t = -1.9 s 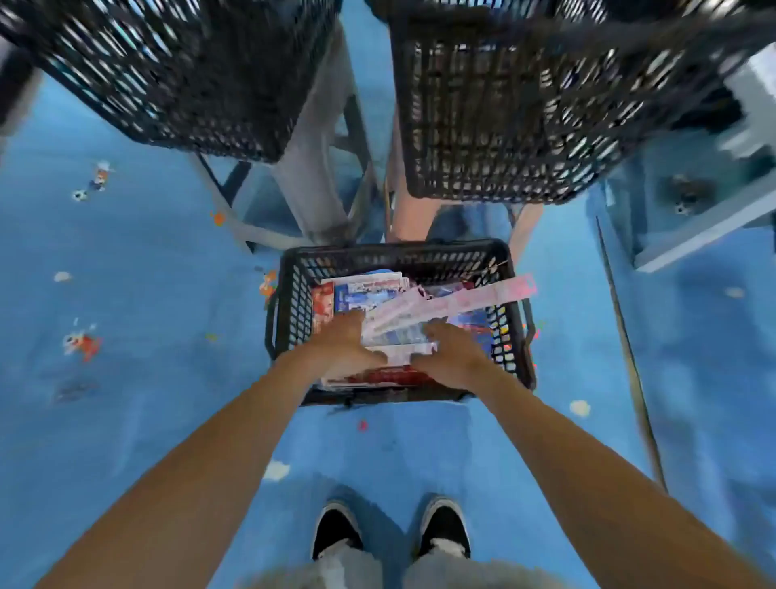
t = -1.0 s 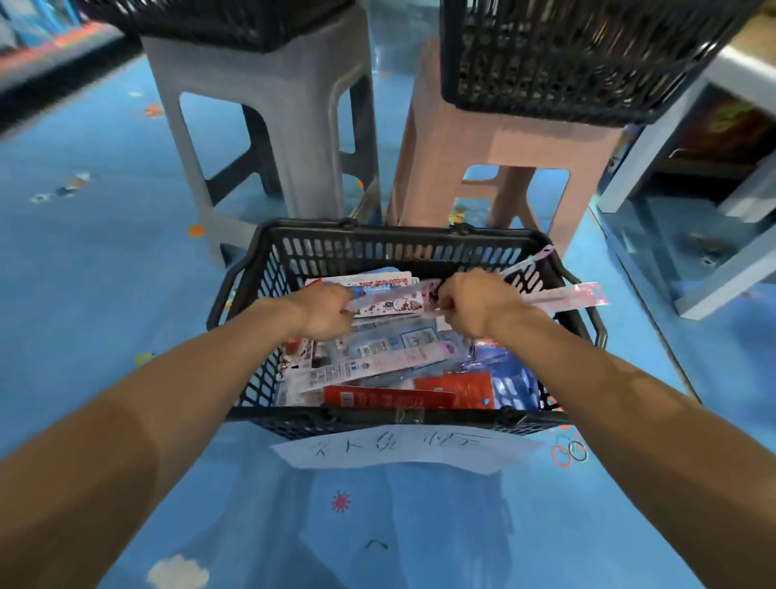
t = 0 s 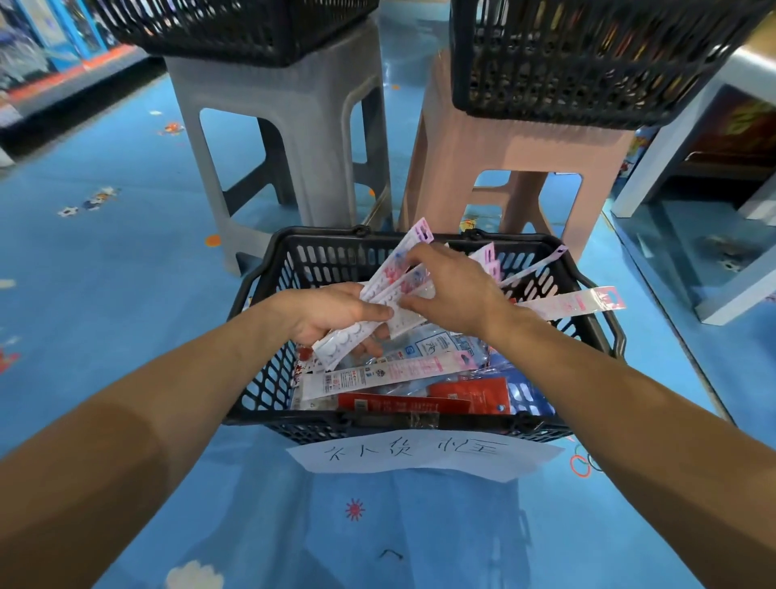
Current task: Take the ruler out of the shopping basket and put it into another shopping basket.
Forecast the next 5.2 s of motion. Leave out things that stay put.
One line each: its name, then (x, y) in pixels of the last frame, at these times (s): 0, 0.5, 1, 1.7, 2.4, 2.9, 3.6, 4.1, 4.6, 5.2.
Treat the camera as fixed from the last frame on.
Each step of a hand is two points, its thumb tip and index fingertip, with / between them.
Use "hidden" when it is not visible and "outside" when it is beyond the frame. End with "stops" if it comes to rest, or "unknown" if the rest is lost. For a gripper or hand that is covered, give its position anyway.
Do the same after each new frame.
bundle of pink packaged rulers: (373, 295) (359, 286) (355, 280) (353, 275) (373, 303) (349, 286) (358, 283) (346, 305) (359, 312) (359, 295)
pink packaged ruler: (565, 305) (565, 305) (565, 305) (565, 305) (565, 305) (565, 305) (565, 305) (565, 305) (565, 305) (533, 270)
left hand: (392, 317)/(394, 320) (363, 316)/(376, 301) (366, 269)/(378, 298) (363, 279)/(363, 277) (410, 279)/(410, 302) (377, 286)/(368, 296) (376, 297)/(378, 306) (368, 313)/(364, 308) (387, 339)/(397, 318) (373, 308)/(381, 294)
right hand: (400, 301)/(408, 265) (414, 348)/(410, 314) (422, 282)/(421, 283) (385, 317)/(406, 320) (392, 327)/(391, 311) (403, 349)/(413, 329) (367, 356)/(351, 329) (424, 349)/(412, 341) (430, 292)/(425, 270) (460, 258)/(481, 269)

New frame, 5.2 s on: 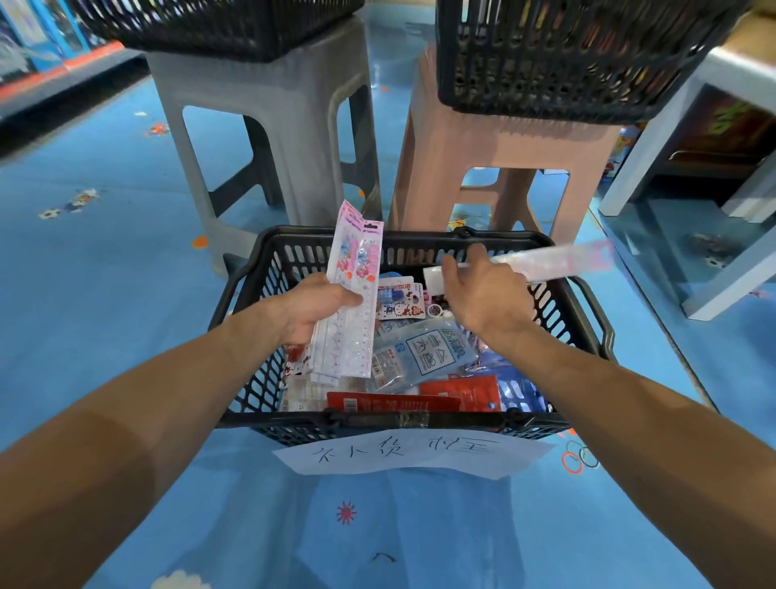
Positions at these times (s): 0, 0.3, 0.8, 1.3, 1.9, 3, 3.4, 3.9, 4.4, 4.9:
bundle of pink packaged rulers: (348, 294) (344, 286) (364, 289) (368, 294) (355, 276) (392, 285) (391, 283) (393, 284) (401, 286) (429, 258)
pink packaged ruler: (521, 266) (407, 245) hidden hidden hidden hidden hidden hidden hidden hidden
pink packaged ruler: (524, 285) (524, 285) (524, 285) (527, 284) (429, 247) hidden hidden hidden hidden hidden
left hand: (362, 307)/(370, 293) (357, 296)/(364, 284) (382, 292)/(383, 284) (389, 305)/(385, 288) (376, 288)/(373, 272) (375, 249)/(399, 272) (393, 263)/(399, 278) (387, 260)/(405, 279) (418, 284)/(415, 299) (409, 320)/(406, 308)
right hand: (449, 256)/(470, 266) (413, 296)/(398, 286) (392, 325)/(394, 317) (499, 297)/(513, 294) (447, 259)/(438, 238) (410, 248)/(397, 247) (409, 252)/(395, 252) (396, 252)/(388, 248) (406, 261)/(416, 231) (420, 227)/(431, 220)

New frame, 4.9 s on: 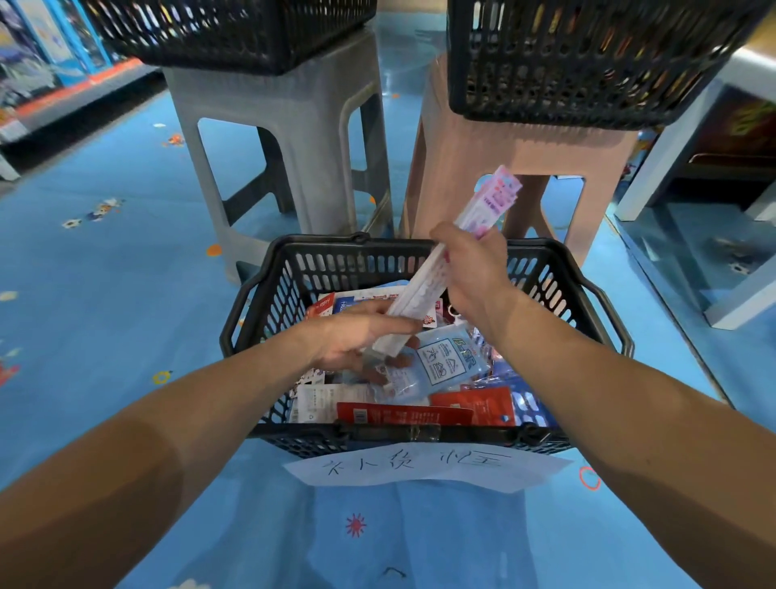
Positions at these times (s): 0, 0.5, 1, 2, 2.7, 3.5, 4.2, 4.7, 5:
bundle of pink packaged rulers: (440, 267) (431, 263) (410, 248) hidden outside (486, 73) (492, 35) stops
left hand: (420, 330)/(417, 317) (379, 287)/(394, 305) (340, 271)/(365, 289) unknown
right hand: (431, 235)/(442, 229) (411, 235)/(426, 236) (391, 223)/(404, 223) unknown

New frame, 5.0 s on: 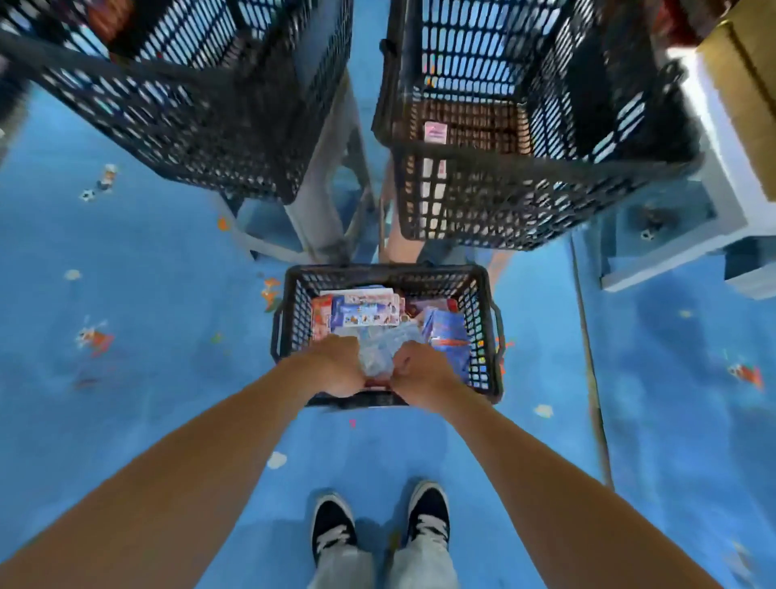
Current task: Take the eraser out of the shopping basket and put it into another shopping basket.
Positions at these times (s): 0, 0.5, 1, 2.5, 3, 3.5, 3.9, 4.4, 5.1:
bunch of Hello Kitty eraser packs: (365, 310) (361, 316) (368, 301) (359, 294) (362, 298) (369, 303) (369, 327) (360, 310) (353, 311)
left hand: (353, 375)/(348, 369) (350, 339)/(335, 318) (329, 314)/(314, 301) (341, 288)/(337, 284) (347, 283)/(357, 286) (352, 299)/(342, 297) (359, 329)/(353, 308) (363, 332)/(361, 314) (362, 339)/(363, 313)
right hand: (395, 380)/(396, 375) (377, 329)/(382, 311) (392, 303)/(385, 287) (396, 302)/(391, 282) (370, 296)/(365, 288) (386, 305)/(382, 286) (381, 317)/(375, 312) (370, 296)/(364, 292) (357, 291)/(358, 286)

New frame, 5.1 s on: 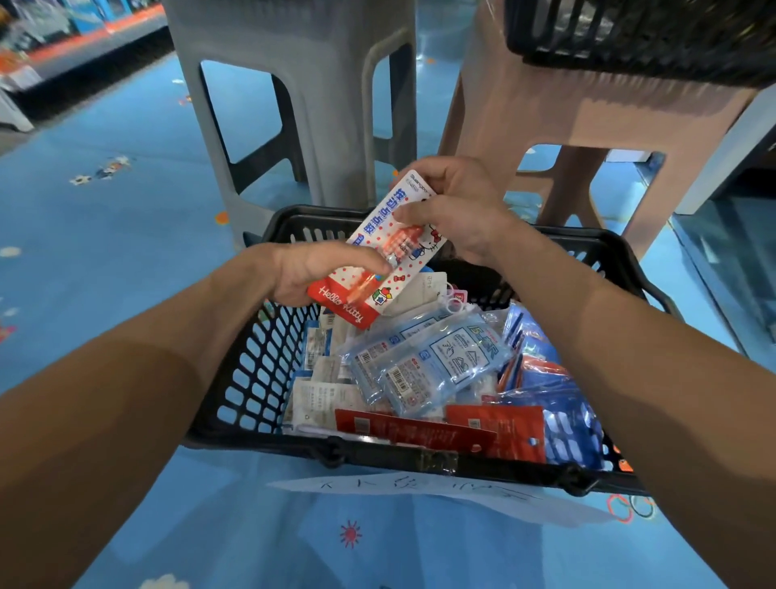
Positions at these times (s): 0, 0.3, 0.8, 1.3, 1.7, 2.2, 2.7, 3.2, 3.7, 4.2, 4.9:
bunch of Hello Kitty eraser packs: (381, 249) (376, 245) (377, 259) (339, 246) (332, 230) (366, 204) (351, 218) (366, 228) (363, 247) (353, 256) (343, 256)
lavender badge holder pack: (418, 291) (418, 291) (418, 291) (395, 294) (409, 274) (427, 238) (390, 235) (429, 262) (444, 247) stops
badge holder pack with portrait photo: (325, 402) (325, 402) (325, 402) (325, 402) (325, 402) (325, 402) (325, 402) (325, 402) (325, 402) (364, 405) (379, 376)
left hand: (396, 286)/(397, 278) (380, 263)/(393, 284) (393, 300)/(394, 291) (358, 283)/(345, 259) (357, 269)/(330, 227) (382, 269)/(355, 212) (383, 273)/(360, 222) (384, 278)/(371, 231) (376, 299)/(371, 256) (368, 310)/(357, 264) (356, 308)/(348, 264)
right hand: (394, 219)/(397, 198) (398, 205)/(395, 180) (424, 182)/(433, 185) (431, 292)/(425, 288) (454, 243)/(448, 218) (477, 187)/(477, 188) (417, 235)/(390, 194) (424, 235)/(443, 214) (426, 414)/(442, 412) (419, 397)/(412, 381) (423, 326)/(421, 323)

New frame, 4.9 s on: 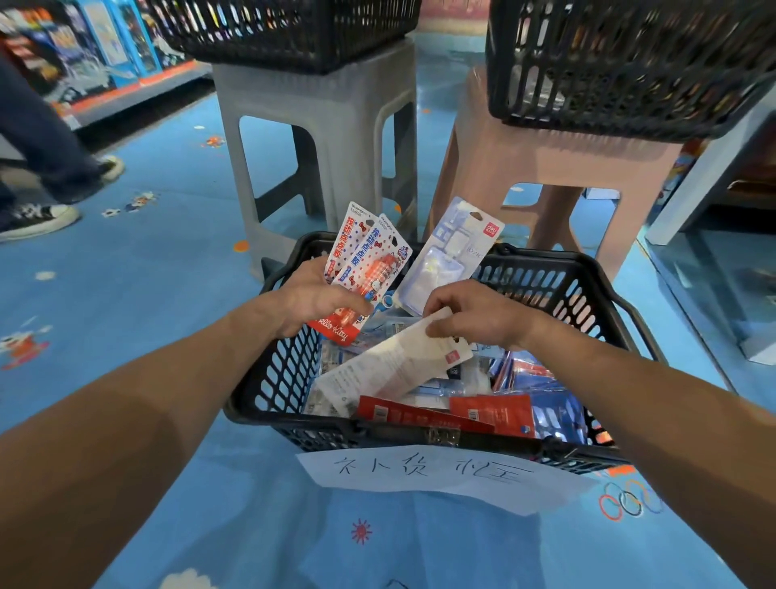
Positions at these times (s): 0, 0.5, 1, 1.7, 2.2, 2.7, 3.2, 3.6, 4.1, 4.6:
bunch of Hello Kitty eraser packs: (360, 272) (356, 275) (370, 280) (369, 289) (358, 283) (373, 280) (399, 288) (402, 286) (405, 301) (394, 305)
red Hello Kitty eraser pack: (424, 417) (424, 417) (424, 417) (422, 416) (430, 292) (411, 263) (408, 281) (407, 282) (408, 301) (397, 303)
badge holder pack with portrait photo: (395, 362) (427, 327) (453, 343) (474, 348) stops
left hand: (371, 315)/(363, 279) (370, 308)/(363, 280) (382, 315)/(376, 286) (382, 325)/(377, 295) (374, 312)/(372, 285) (396, 299)/(355, 241) (415, 284)/(407, 268) (415, 295)/(409, 259) (412, 328)/(414, 276) (394, 333)/(398, 283)
right hand: (428, 330)/(427, 328) (479, 291)/(471, 279) (483, 289)/(475, 286) (412, 416)/(403, 411) (442, 250)/(439, 281) (427, 294)/(436, 270) (421, 301)/(427, 284) (442, 308)/(450, 298) (429, 348)/(427, 333) (412, 332)/(427, 331)

